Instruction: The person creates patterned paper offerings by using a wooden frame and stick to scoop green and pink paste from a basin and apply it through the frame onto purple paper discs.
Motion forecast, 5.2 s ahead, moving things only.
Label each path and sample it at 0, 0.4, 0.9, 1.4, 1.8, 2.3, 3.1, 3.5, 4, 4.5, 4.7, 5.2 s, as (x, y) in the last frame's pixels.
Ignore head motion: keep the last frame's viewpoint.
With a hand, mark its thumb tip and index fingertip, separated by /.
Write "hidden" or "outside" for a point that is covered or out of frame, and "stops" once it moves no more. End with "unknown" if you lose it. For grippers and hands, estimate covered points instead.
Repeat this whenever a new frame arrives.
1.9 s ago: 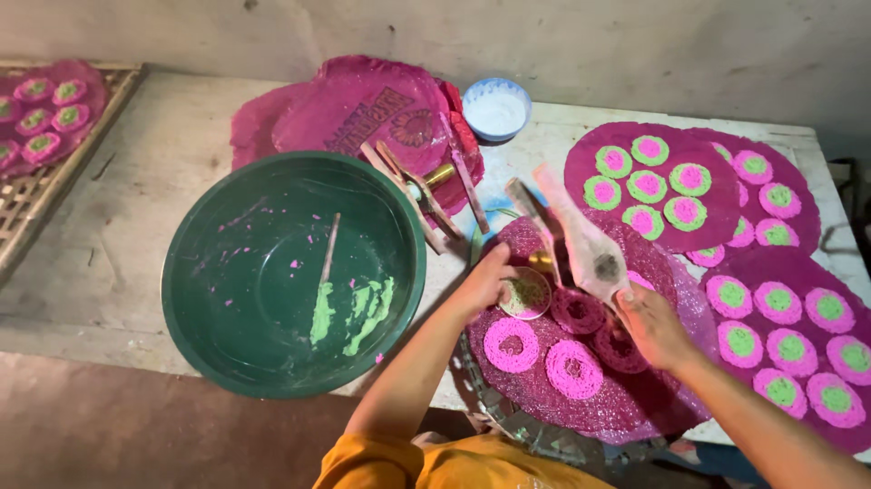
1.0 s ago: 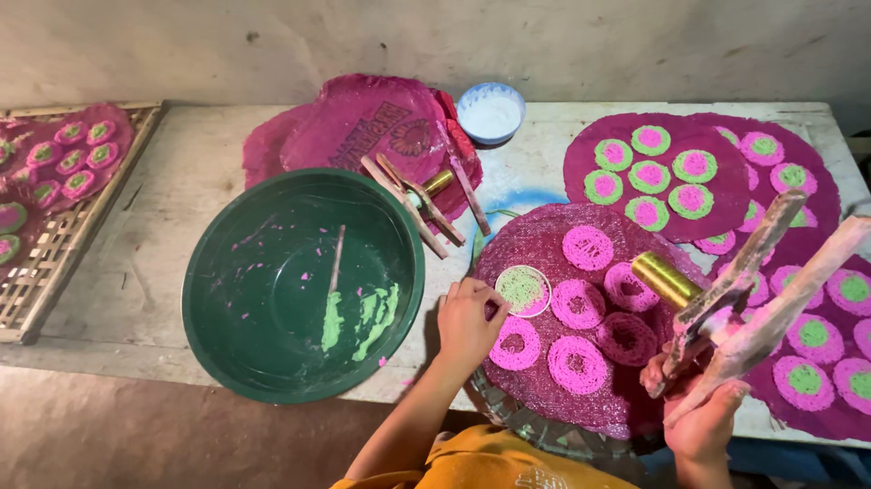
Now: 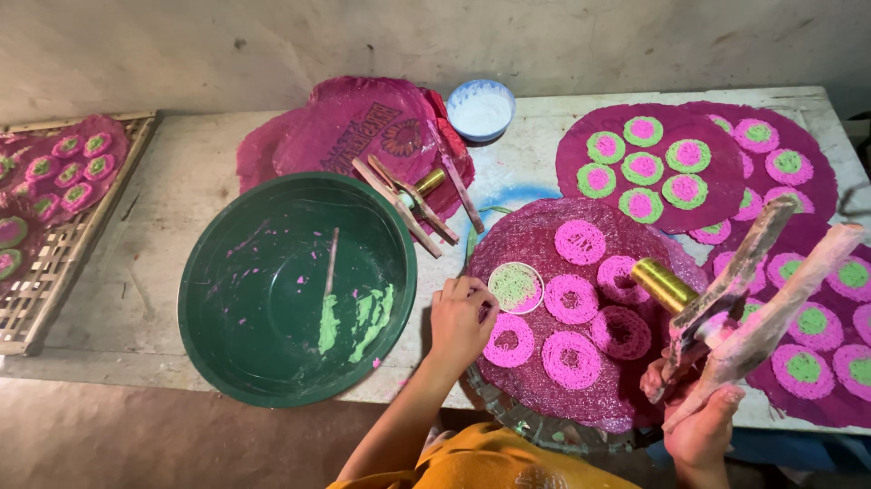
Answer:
wooden dough press with brass cylinder: (719, 326) (726, 338) (726, 342) (733, 346) (738, 352) (734, 346) (654, 281) (535, 214) (542, 217) (532, 221) (534, 207) (552, 194)
thin white ring mold: (516, 288) (516, 288) (516, 288) (516, 288) (516, 288) (515, 287) (529, 247) stops
left hand: (497, 310)/(493, 306) (505, 294)/(497, 288) (496, 313)/(489, 308) (498, 297)/(515, 282) (501, 305)/(509, 271) (526, 313)/(497, 251) (520, 204)/(540, 187) (436, 163)/(463, 177) (450, 179)/(471, 192) (439, 173)/(461, 187) (445, 157)/(469, 171) (508, 229)/(512, 210)
right hand: (749, 393)/(672, 351) (759, 408)/(683, 350) (758, 411)/(682, 358) (765, 417)/(686, 363) (769, 423)/(689, 371) (763, 418)/(686, 368) (694, 333)/(648, 351) (581, 210)/(607, 257) (577, 214)/(615, 246) (566, 219)/(587, 249) (573, 207)/(598, 236) (598, 207)/(601, 241)

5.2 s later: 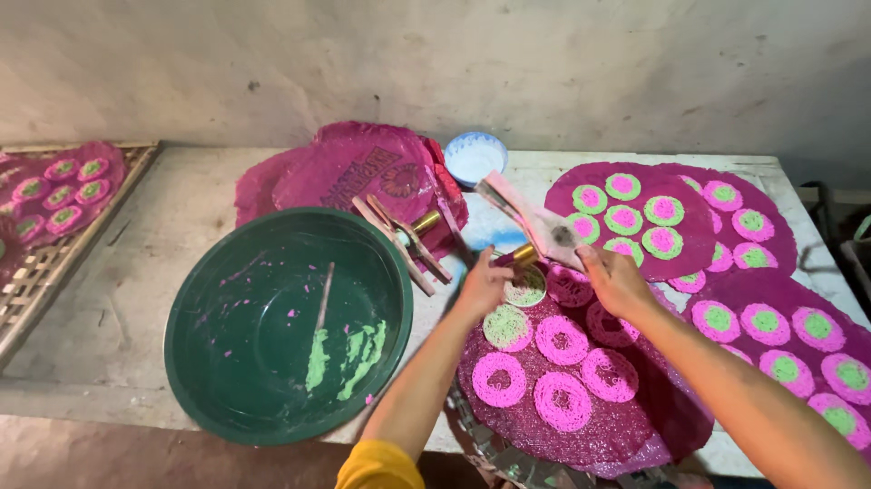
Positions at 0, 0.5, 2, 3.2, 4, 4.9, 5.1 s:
wooden dough press with brass cylinder: (542, 234) (640, 263) (525, 246) (700, 259) (436, 353) (135, 438) (132, 391)
thin white ring mold: (523, 285) (523, 285) (523, 285) (513, 268) (403, 419) stops
left hand: (498, 266)/(502, 248) (501, 308)/(509, 284) (489, 215)/(496, 226) (528, 289)/(485, 242) outside/(380, 452) (134, 469)/(172, 439) (86, 429)/(151, 393)
right hand: (585, 247)/(586, 280) (671, 320)/(633, 334) (563, 257)/(571, 280) (735, 309)/(677, 326) (475, 395)/(471, 378) (270, 418)/(271, 403) (254, 284)/(235, 281)

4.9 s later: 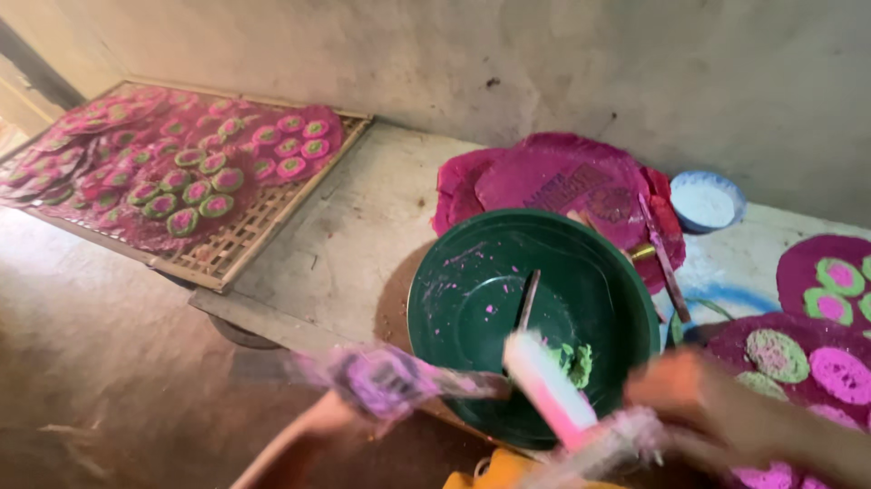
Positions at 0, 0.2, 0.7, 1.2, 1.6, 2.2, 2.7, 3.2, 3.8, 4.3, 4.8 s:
wooden dough press with brass cylinder: (456, 394) (451, 349) (415, 308) (433, 283) (446, 272) (474, 284) (473, 275) (475, 272) (480, 270) (482, 270) (475, 291)
wooden spatula stick: (527, 306) (527, 306) (538, 335) (599, 384) (602, 419) (619, 384) (611, 375) (590, 392) (623, 362) (615, 384) (589, 344)
left hand: (430, 420)/(450, 402) (420, 372)/(461, 355) (428, 336)/(424, 314) (449, 305)/(448, 289) (457, 289)/(456, 275) (487, 301)/(475, 272) (488, 292)/(475, 262) (488, 289)/(476, 263) (492, 289)/(477, 263) (494, 290)/(484, 265) (492, 314)/(474, 245)
right hand: (650, 430)/(634, 413) (572, 283)/(558, 276) (550, 332)/(546, 331) (641, 413)/(631, 389) (644, 440)/(616, 418) (662, 411)/(661, 412) (646, 404)/(647, 402) (642, 405)/(640, 407) (654, 387)/(647, 374) (654, 411)/(651, 407) (646, 352)/(622, 356)

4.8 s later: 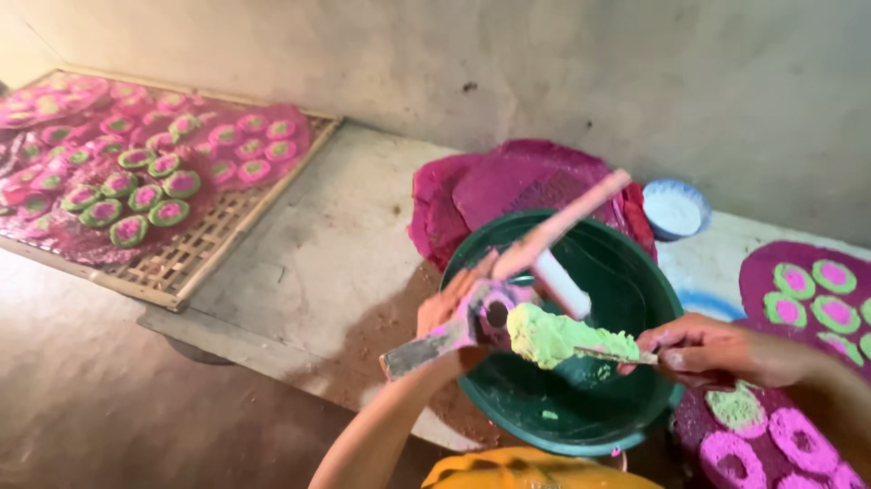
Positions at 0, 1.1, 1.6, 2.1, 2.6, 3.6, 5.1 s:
wooden dough press with brass cylinder: (493, 302) (517, 356) (505, 355) (499, 341) (475, 322) (460, 282) outside
wooden spatula stick: (606, 353) (579, 378) (564, 375) (554, 358) (564, 329) (527, 307) (600, 373)
left hand: (511, 326)/(491, 254) (540, 379)/(533, 324) (532, 377)/(525, 317) (527, 361)/(512, 298) (492, 334)/(475, 265) (486, 295)/(459, 252) outside
right hand: (669, 360)/(639, 365) (616, 393)/(577, 360) (583, 390)/(561, 361) (586, 373)/(557, 342) (643, 354)/(600, 321) (550, 342)/(536, 311) outside

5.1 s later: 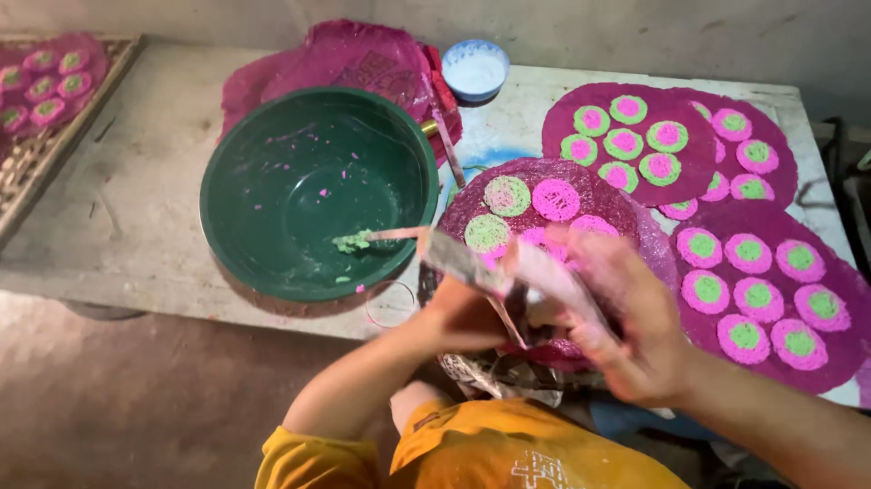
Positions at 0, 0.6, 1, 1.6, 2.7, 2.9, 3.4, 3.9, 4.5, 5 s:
wooden dough press with brass cylinder: (524, 283) (542, 259) (519, 262) (568, 271) (588, 230) (594, 225) (648, 252) (645, 244) (655, 204) (633, 167)
left hand: (555, 323)/(554, 284) (428, 211)/(458, 188) (416, 210)/(436, 209) (467, 215)/(486, 206) (501, 158)/(519, 168) (505, 156)/(525, 167) (551, 180)/(567, 187) (560, 157)/(580, 170) (562, 131)/(583, 146) (543, 89)/(564, 106)
right hand: (590, 323)/(577, 255) (615, 266)/(588, 308) (584, 274)/(584, 315) (650, 287)/(645, 337) (643, 250)/(645, 293) (647, 249)/(652, 285) (699, 275)/(710, 325) (697, 272)/(685, 298) (699, 226)/(695, 258) (679, 188)/(676, 220)

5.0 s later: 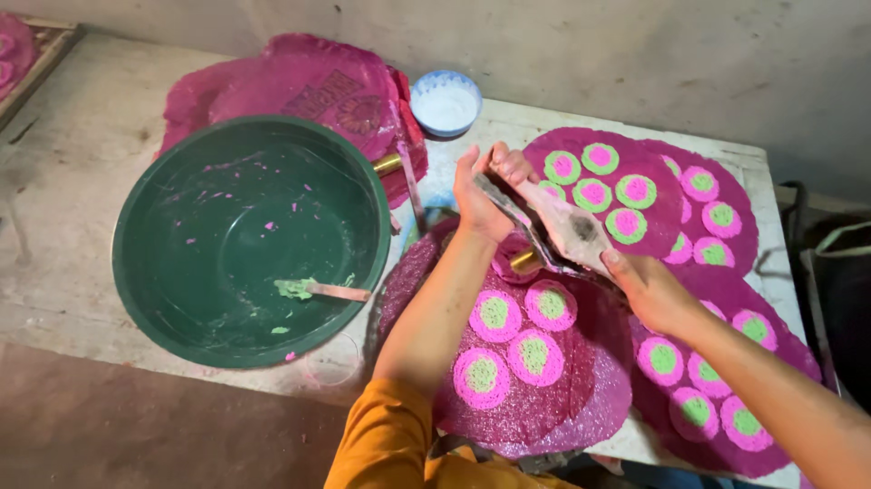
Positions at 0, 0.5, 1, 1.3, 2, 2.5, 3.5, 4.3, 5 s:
wooden dough press with brass cylinder: (561, 238) (537, 227) (230, 484) (97, 482) (87, 348) (162, 345) (108, 362) stops
green plastic basin: (250, 242) (250, 242) (250, 242) (250, 242) (226, 231) (189, 181) stops
purple mesh disc with pink and green rounds: (493, 323) (493, 323) (493, 323) (485, 313) (486, 327) (486, 327) (506, 316) (503, 319) (559, 158)
left hand: (471, 147)/(493, 166) (454, 154)/(474, 172) outside outside outside (143, 310)/(114, 322) (397, 283)/(390, 260) (425, 253)/(419, 253) (455, 150)/(450, 137)
right hand: (609, 254)/(609, 281) (578, 244)/(579, 253) (538, 339)/(515, 308) (601, 318)/(606, 302) (307, 303)/(324, 267) (454, 297)/(462, 270) (586, 333)/(604, 327) (598, 328)/(608, 319) (653, 201)/(659, 194)

